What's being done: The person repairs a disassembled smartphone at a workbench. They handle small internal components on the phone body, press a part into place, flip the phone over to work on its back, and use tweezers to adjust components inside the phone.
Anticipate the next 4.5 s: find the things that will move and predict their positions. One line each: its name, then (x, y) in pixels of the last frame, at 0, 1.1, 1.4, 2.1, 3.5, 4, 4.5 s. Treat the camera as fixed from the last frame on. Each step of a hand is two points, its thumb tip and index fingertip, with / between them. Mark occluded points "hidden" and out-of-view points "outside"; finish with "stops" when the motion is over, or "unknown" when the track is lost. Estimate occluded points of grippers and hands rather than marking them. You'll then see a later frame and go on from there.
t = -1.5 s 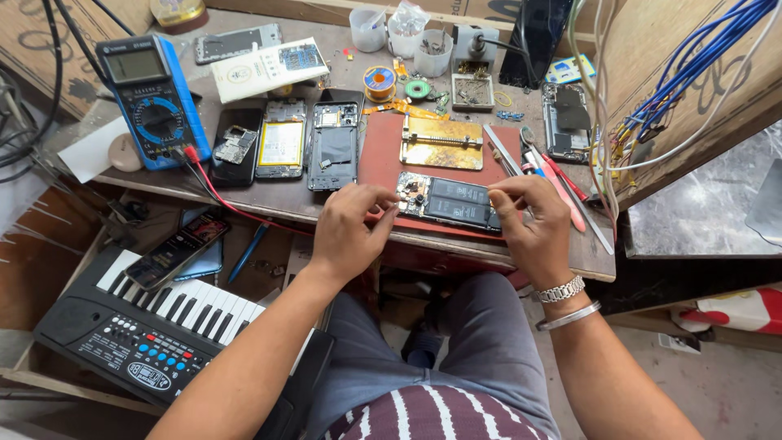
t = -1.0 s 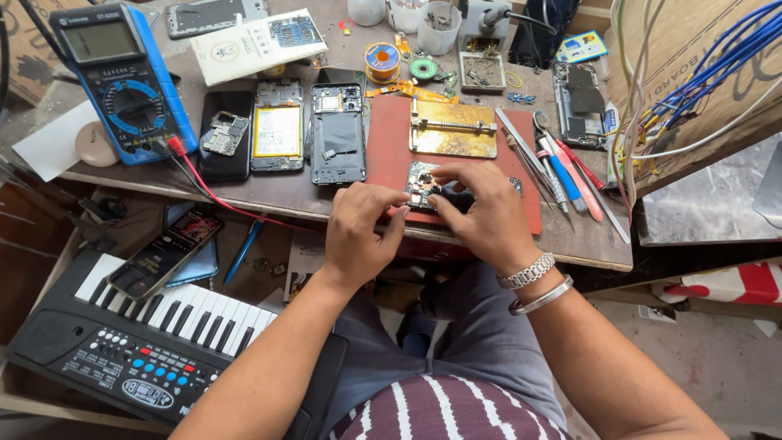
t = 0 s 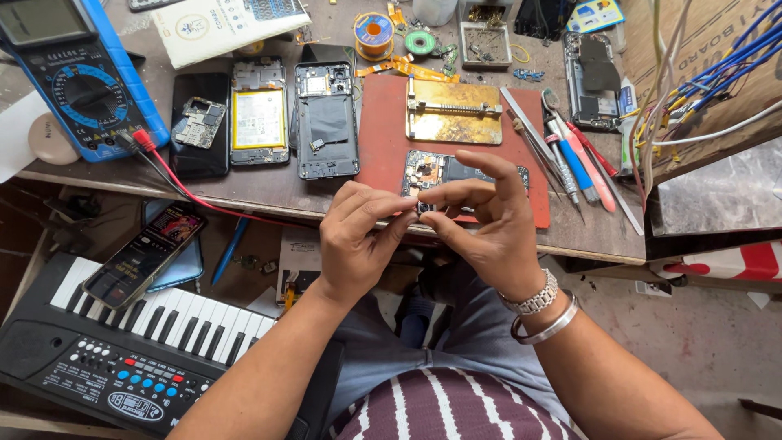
small black camera module: (424, 208) (423, 188) (420, 193) (396, 204) (398, 201) (395, 207) (387, 217)
left hand: (415, 211)/(410, 197) (401, 210)/(398, 198) (399, 213)/(397, 199) (393, 218)/(390, 203) (392, 213)/(393, 194) (388, 221)/(389, 199) (380, 231)/(383, 210)
right hand: (429, 220)/(459, 156) (432, 190)/(428, 134) (426, 198)/(419, 141) (402, 207)/(413, 174) (415, 220)/(408, 204) (411, 228)/(402, 208) (411, 240)/(399, 218)

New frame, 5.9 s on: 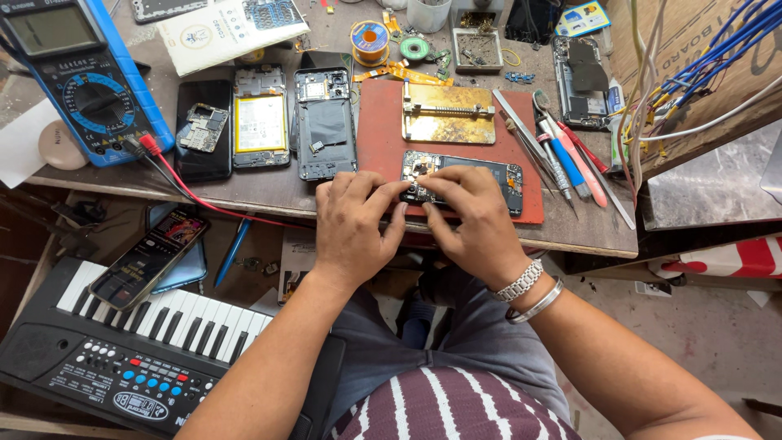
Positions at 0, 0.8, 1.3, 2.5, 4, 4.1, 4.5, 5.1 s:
right hand: (428, 206)/(423, 180) (424, 173)/(432, 169) (439, 142)/(444, 138) (419, 153)/(415, 150) (431, 157)/(415, 155) (430, 158)/(415, 156) (437, 161)/(423, 153) (435, 168)/(421, 164)

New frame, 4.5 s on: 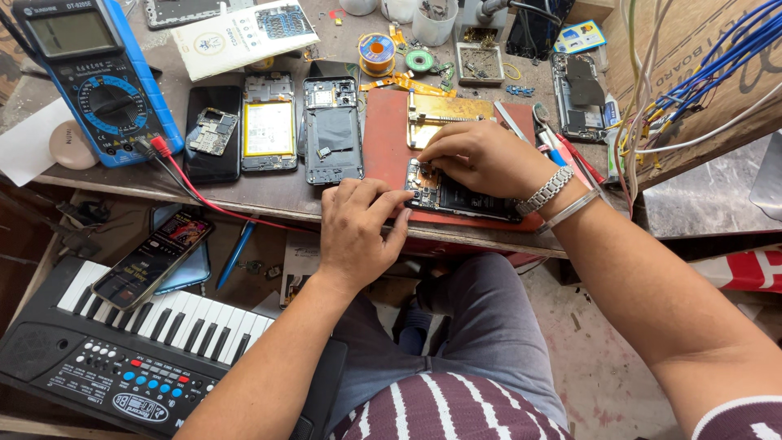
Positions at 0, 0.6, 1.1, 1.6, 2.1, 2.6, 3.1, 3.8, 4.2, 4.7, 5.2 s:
right hand: (438, 168)/(425, 160) (437, 175)/(423, 170) (439, 174)/(415, 166) (446, 177)/(414, 172) (431, 178)/(419, 167) (429, 181)/(425, 176) (448, 199)/(444, 188) (441, 207)/(442, 192) (436, 206)/(442, 195) (432, 207)/(442, 194) (444, 205)/(435, 190)

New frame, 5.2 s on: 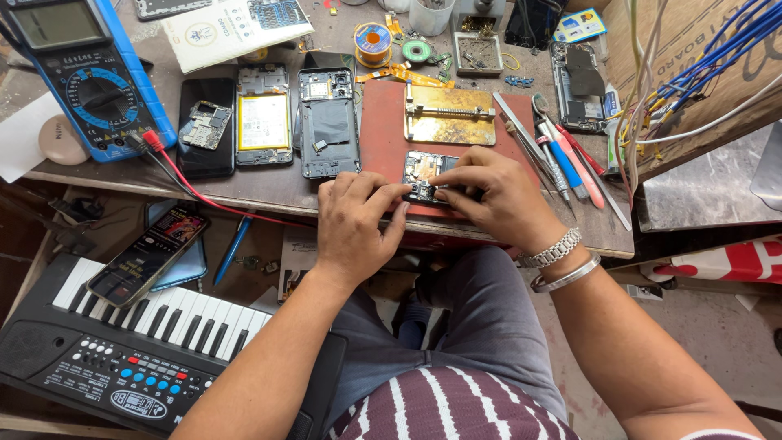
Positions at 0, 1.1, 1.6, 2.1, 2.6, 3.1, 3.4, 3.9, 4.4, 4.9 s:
right hand: (444, 196)/(434, 181) (437, 194)/(437, 181) (435, 196)/(436, 185) (435, 202)/(441, 191) (452, 168)/(449, 155) (453, 155)/(451, 143) (438, 168)/(435, 149) (429, 164)/(422, 145) (471, 140)/(482, 106) (466, 151)/(472, 117)

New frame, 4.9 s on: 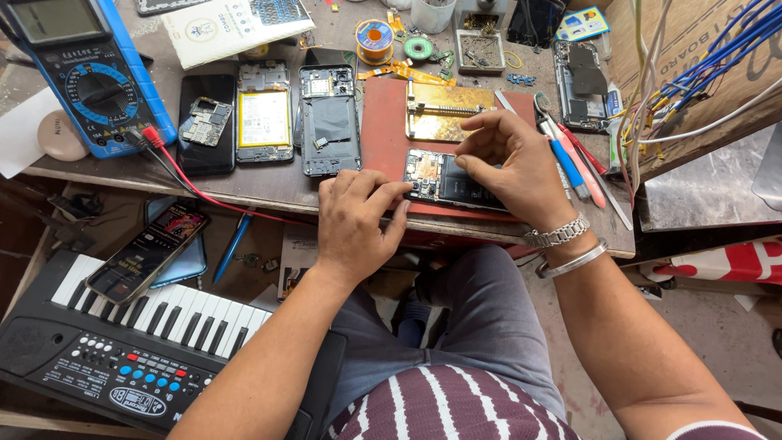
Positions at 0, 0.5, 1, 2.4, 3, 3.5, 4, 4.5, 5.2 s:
left hand: (403, 205)/(406, 188) (405, 203)/(408, 187) (406, 202)/(410, 186) (408, 195)/(411, 176) (408, 195)/(411, 175) (408, 194)/(410, 177) (409, 191)/(412, 176) stops
right hand: (460, 160)/(466, 129) (435, 187)/(435, 155) (434, 189)/(440, 154) (441, 167)/(420, 136) (439, 172)/(413, 140) (438, 172)/(414, 145) (443, 178)/(439, 159) (439, 190)/(435, 170) (434, 188)/(433, 172)

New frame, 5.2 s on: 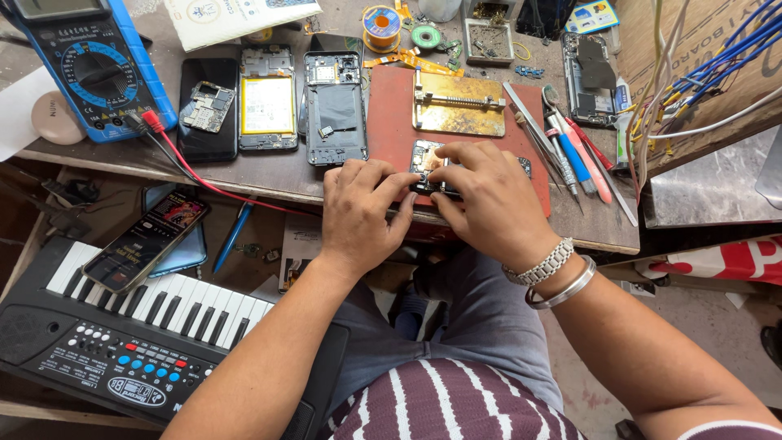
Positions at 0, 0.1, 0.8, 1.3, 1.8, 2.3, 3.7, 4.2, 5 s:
opened smartphone with black battery and exposed circuit board: (470, 174) (470, 174) (470, 174) (470, 174) (470, 174) (470, 176) (451, 184) (448, 194) (441, 194)
left hand: (411, 197)/(415, 179) (411, 197)/(413, 179) (408, 196)/(411, 178) (409, 198)/(412, 181) (408, 197)/(412, 181) (405, 197)/(410, 178) (429, 187)/(439, 163) (433, 208)/(443, 180) (428, 204)/(440, 179)
right hand: (436, 198)/(436, 180) (437, 199)/(434, 178) (436, 188)/(432, 176) (451, 183)/(434, 170) (456, 179)/(440, 168) (491, 204)/(488, 154) (470, 193)/(469, 169) (455, 153)/(453, 129) (463, 149)/(458, 122)

